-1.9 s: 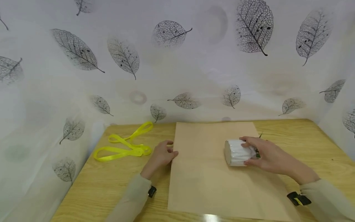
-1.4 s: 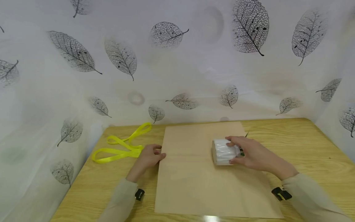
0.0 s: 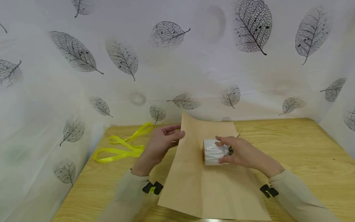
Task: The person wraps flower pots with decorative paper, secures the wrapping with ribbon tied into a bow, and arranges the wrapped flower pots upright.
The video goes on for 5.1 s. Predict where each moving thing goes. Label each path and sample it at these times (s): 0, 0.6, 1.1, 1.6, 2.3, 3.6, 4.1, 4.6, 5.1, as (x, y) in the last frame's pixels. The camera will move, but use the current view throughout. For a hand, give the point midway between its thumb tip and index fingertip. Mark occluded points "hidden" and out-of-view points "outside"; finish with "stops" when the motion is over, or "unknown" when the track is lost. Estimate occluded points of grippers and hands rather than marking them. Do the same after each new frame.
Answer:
small white flower pot with plant: (214, 152) (215, 152) (231, 150) hidden hidden hidden hidden hidden hidden
green and tan wrapping paper: (206, 173) (213, 175) (219, 165) (220, 160) (221, 160) (223, 158) (224, 159) (226, 161) (227, 163)
left hand: (184, 130) (203, 130) (207, 141) (209, 146) (209, 146) (211, 147) (215, 149) (219, 151) (220, 150)

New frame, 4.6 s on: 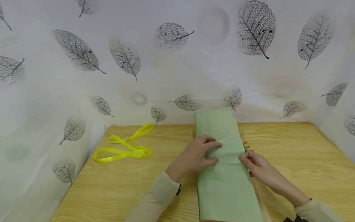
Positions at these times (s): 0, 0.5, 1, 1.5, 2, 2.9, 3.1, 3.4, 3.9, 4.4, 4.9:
green and tan wrapping paper: (227, 163) (229, 165) (230, 168) (231, 167) (232, 166) (227, 162) (224, 160) (221, 156) (218, 153) (216, 152) (213, 152)
left hand: (220, 153) (222, 152) (224, 151) (223, 149) (222, 147) (219, 146) (215, 151) (212, 152) (210, 154) (208, 155) (205, 155)
right hand: (242, 161) (242, 158) (235, 158) (238, 155) (246, 147) (229, 158) (229, 156) (228, 153) (224, 152) (222, 149) (216, 152)

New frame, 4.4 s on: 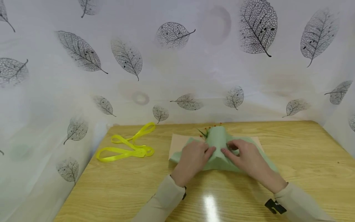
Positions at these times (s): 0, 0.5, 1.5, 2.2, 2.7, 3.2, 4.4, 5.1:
green and tan wrapping paper: (218, 151) (215, 151) (209, 150) (204, 150) (199, 150) (199, 150) (201, 151) (204, 154)
left hand: (210, 154) (207, 155) (175, 150) (165, 154) (174, 158) (181, 150) (193, 146) (197, 147)
right hand: (224, 148) (218, 151) (216, 155) (209, 155) (205, 156) (205, 155) (204, 155) (208, 146)

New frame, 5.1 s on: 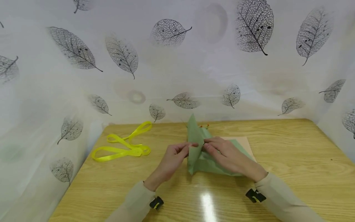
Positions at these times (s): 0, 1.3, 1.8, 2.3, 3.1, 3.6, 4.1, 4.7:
green and tan wrapping paper: (201, 153) (205, 153) (205, 152) (204, 149) (204, 150) (207, 150) (206, 150) (210, 151)
left hand: (194, 145) (202, 153) (203, 156) (204, 157) (204, 155) (205, 152) (205, 152) (208, 152)
right hand: (205, 145) (208, 151) (211, 151) (208, 153) (213, 152) (214, 153) (210, 151) (215, 150)

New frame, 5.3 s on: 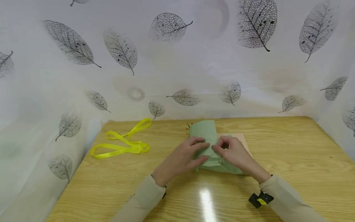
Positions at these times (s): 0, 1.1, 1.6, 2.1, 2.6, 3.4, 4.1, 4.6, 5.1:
green and tan wrapping paper: (211, 150) (211, 151) (212, 152) (220, 151) (221, 151) (221, 150) (222, 149) (226, 149) (226, 149)
right hand: (215, 149) (216, 151) (218, 151) (245, 143) (257, 166) (256, 161) (253, 152) (255, 159) (257, 152)

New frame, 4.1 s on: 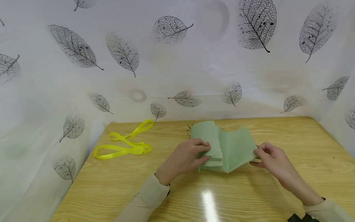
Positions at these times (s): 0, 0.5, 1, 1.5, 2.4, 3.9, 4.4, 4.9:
left hand: (210, 154) (211, 155) (210, 155) (210, 154) (210, 154) (222, 154) stops
right hand: (254, 152) (257, 159) (259, 152) (261, 160) (223, 159) (248, 157) (255, 167) (258, 164)

